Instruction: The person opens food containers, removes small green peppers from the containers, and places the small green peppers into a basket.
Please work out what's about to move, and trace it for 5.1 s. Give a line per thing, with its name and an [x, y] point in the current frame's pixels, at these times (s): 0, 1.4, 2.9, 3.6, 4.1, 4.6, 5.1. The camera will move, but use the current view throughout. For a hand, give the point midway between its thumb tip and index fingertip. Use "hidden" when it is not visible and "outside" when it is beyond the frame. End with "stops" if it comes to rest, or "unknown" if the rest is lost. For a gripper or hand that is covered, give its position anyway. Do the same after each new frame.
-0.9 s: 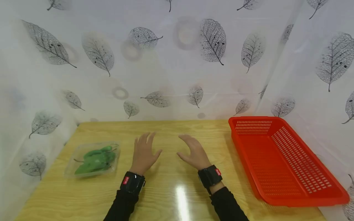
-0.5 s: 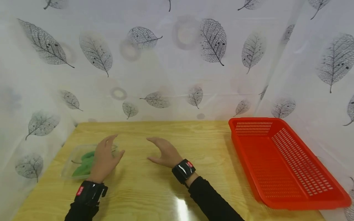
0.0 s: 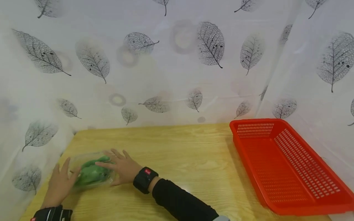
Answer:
clear plastic clamshell container: [90, 170] [184, 163] [193, 164] [193, 164] [190, 162] [186, 157] [183, 156]
right hand: [103, 177] [200, 169] [172, 180] [175, 184] [183, 186] [194, 172] [173, 168]

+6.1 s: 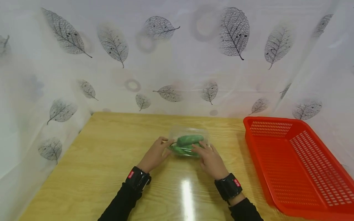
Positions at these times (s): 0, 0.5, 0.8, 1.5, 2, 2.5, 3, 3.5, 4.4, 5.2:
right hand: [196, 154] [196, 156] [182, 154] [169, 157] [171, 154] [177, 152] [177, 152] [175, 154] [173, 156] [172, 158]

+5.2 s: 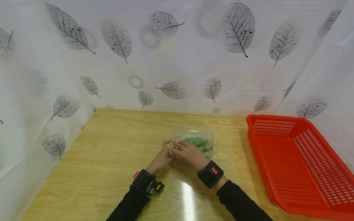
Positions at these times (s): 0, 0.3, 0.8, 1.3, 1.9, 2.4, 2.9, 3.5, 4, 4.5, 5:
right hand: [174, 155] [177, 155] [177, 156] [178, 155] [179, 152] [178, 154] [186, 154] [196, 153] [201, 153] stops

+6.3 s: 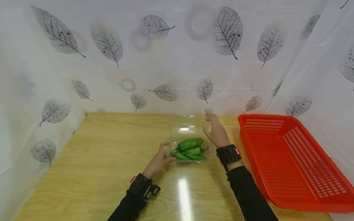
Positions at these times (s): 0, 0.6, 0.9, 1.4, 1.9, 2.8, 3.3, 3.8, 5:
slender small green pepper: [196, 158] [196, 158] [196, 158] [196, 158] [196, 158] [190, 156] [188, 155] stops
left hand: [172, 150] [172, 150] [172, 150] [172, 150] [170, 145] [176, 134] stops
right hand: [204, 118] [203, 108] [202, 115] [200, 123] [203, 123] [193, 158] [190, 159] [188, 157] [186, 154]

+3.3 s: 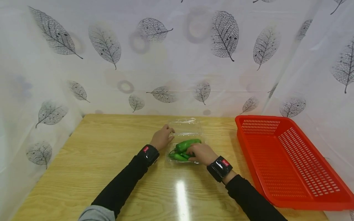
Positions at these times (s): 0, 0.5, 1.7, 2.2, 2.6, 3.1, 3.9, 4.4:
slender small green pepper: [186, 156] [186, 156] [187, 153] [185, 131] [209, 115] [245, 117] [253, 136] [251, 141]
right hand: [188, 160] [186, 158] [184, 155] [185, 134] [209, 120] [245, 121] [253, 139] [250, 143]

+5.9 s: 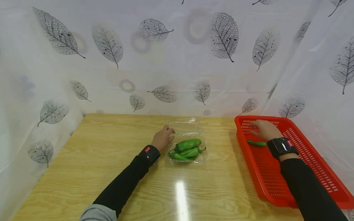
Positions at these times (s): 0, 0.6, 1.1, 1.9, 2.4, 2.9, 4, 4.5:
right hand: [249, 130] [217, 129] [192, 145] [180, 160] [180, 160] [179, 157] [181, 160] [182, 155]

